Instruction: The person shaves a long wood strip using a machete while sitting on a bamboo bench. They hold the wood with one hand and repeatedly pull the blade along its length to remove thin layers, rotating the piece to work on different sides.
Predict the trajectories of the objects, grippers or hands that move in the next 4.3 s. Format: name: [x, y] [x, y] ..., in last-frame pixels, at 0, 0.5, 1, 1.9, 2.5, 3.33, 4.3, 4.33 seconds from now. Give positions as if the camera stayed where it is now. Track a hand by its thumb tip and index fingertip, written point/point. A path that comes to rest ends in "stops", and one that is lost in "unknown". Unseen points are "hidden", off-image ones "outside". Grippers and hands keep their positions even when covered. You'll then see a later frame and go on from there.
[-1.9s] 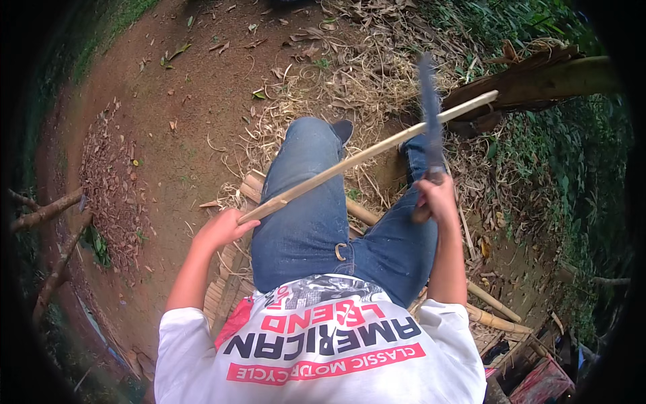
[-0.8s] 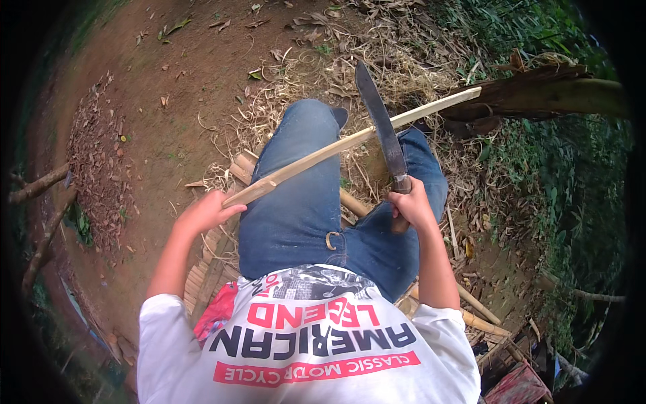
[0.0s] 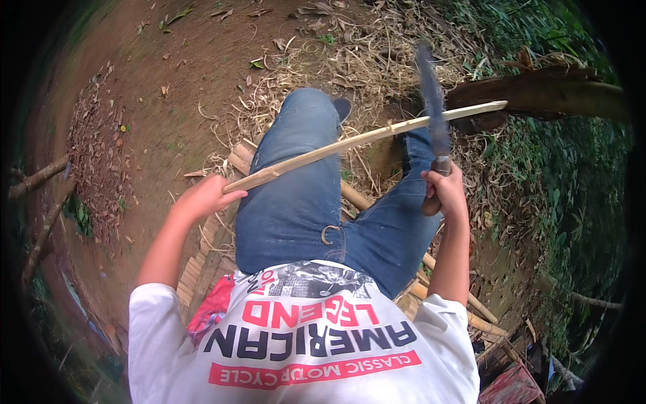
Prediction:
long pale bamboo strip: [341, 145] [335, 140] [344, 140] [340, 143] [341, 139] [327, 139] [337, 142] [338, 142]
machete with wooden handle: [438, 125] [405, 134] [451, 125] [432, 127] [420, 132] [376, 145] [422, 146] [421, 143]
right hand: [424, 172]/[432, 169] [401, 190]/[406, 182] [422, 167]/[429, 165] [420, 179]/[428, 174] [404, 185]/[414, 182] [368, 200]/[375, 193] [395, 190]/[403, 188] [390, 193]/[397, 191]

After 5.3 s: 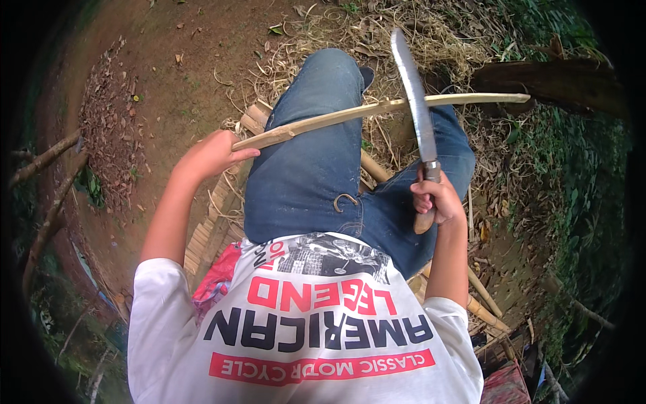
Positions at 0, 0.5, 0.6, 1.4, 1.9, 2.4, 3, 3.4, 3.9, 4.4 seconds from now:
long pale bamboo strip: [355, 113] [353, 110] [355, 111] [351, 109] [344, 111] [341, 108] [333, 109] [332, 108] [332, 102] [338, 99]
machete with wooden handle: [423, 125] [416, 121] [437, 122] [421, 113] [398, 113] [345, 126] [351, 128] [334, 131] [357, 128] [341, 140]
left hand: [260, 156]/[224, 161] [260, 157]/[229, 163] [263, 157]/[232, 163] [263, 159]/[230, 166] [265, 162]/[238, 167] [268, 163]/[239, 168] [273, 164]/[250, 170] stops
right hand: [412, 186]/[424, 181] [407, 189]/[416, 178] [410, 176]/[419, 172] [392, 172]/[397, 166] [387, 173]/[393, 165] [360, 190]/[363, 170] [365, 187]/[366, 168] [359, 195]/[358, 173] [364, 195]/[363, 178] [368, 199]/[365, 179]

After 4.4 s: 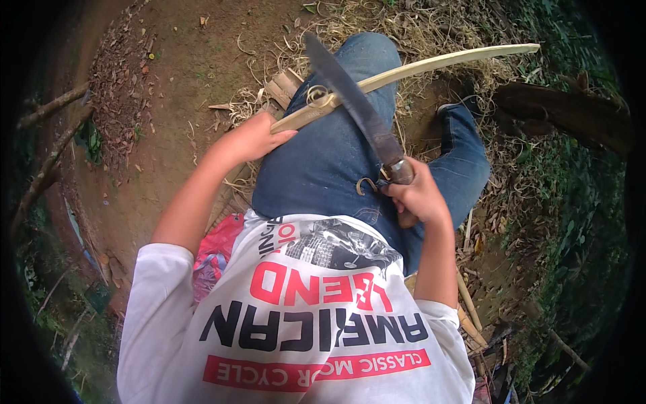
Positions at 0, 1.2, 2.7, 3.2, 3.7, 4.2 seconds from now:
long pale bamboo strip: [376, 82] [380, 19] [332, 96] [338, 85] [317, 90] [310, 111]
machete with wooden handle: [371, 122] [425, 110] [511, 160] [511, 153] [497, 143] [339, 108]
left hand: [297, 135]/[272, 137] [317, 109]/[295, 128] [413, 185]/[421, 178] [292, 77]/[304, 52] [290, 97]/[291, 86] [298, 122]/[286, 120]
right hand: [389, 186]/[388, 166] [404, 171]/[410, 160] [446, 193]/[456, 195] [461, 178]/[467, 179] [460, 183]/[468, 184] [371, 146]/[384, 136]

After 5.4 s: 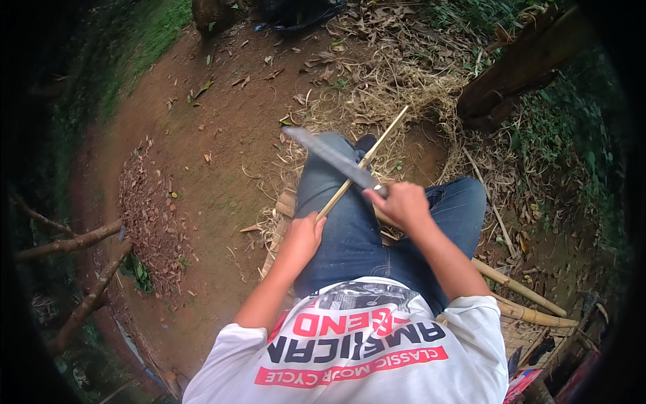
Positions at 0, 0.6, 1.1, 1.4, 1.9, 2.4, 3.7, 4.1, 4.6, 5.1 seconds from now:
machete with wooden handle: [351, 171] [313, 206] [314, 194] [370, 155] [346, 168] [384, 145] [399, 136] [375, 140] [421, 140] [424, 132]
left hand: [324, 218]/[315, 223] [323, 218]/[316, 223] [324, 212]/[318, 217] [327, 212]/[319, 217] [315, 219]/[306, 232] [323, 217]/[313, 230] [324, 211]/[314, 219] stops
right hand: [363, 196]/[390, 200] [344, 210]/[372, 206] [340, 206]/[369, 205] [386, 174]/[413, 182] [362, 192]/[386, 198] [397, 167]/[422, 175] [412, 162]/[435, 180] [383, 166]/[402, 187] [431, 160]/[455, 169] [433, 154]/[455, 165]

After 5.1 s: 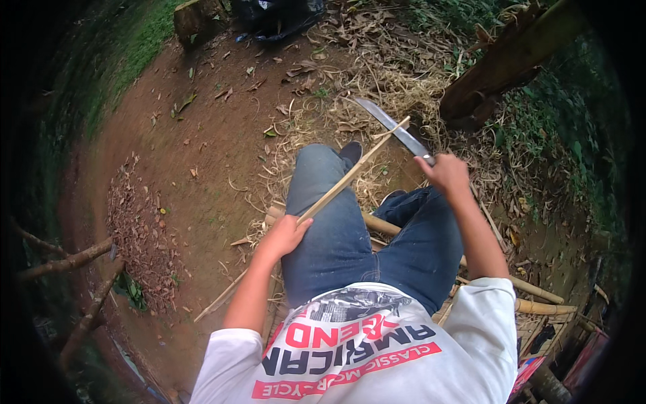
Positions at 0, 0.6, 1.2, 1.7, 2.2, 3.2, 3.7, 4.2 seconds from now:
machete with wooden handle: [406, 137] [358, 150] [461, 117] [335, 171] [347, 161] [317, 177] [326, 169] [334, 176]
right hand: [416, 158]/[439, 167] [374, 177]/[400, 188] [457, 142]/[461, 164] [350, 200]/[362, 201] [363, 187]/[391, 188] [344, 195]/[370, 194] [353, 185]/[377, 187] [357, 194]/[385, 194]

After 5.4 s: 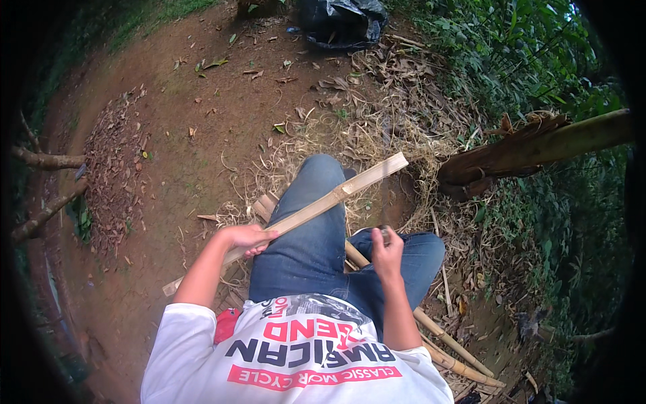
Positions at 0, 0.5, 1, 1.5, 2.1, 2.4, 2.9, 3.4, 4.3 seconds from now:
long pale bamboo strip: [285, 226] [283, 224] [284, 221] [292, 220] [290, 212] [285, 218] [287, 230] [291, 224] [292, 224]
machete with wooden handle: [384, 217] [338, 194] [341, 182] [418, 170] [413, 192] [386, 190] [304, 208] [301, 204] [334, 188]
left hand: [279, 232]/[257, 249] [283, 225]/[260, 238] [289, 221]/[266, 232] [290, 221]/[266, 234] [289, 228]/[270, 230] [294, 228]/[277, 228] [295, 232]/[278, 241] [297, 227]/[279, 242] [301, 227]/[284, 240]
right hand: [372, 229]/[374, 238] [352, 221]/[375, 225] [355, 212]/[376, 219] [412, 191]/[414, 212] [397, 223]/[387, 242] [373, 228]/[371, 241] [330, 230]/[351, 231] [332, 226]/[352, 228] [362, 207]/[380, 213]

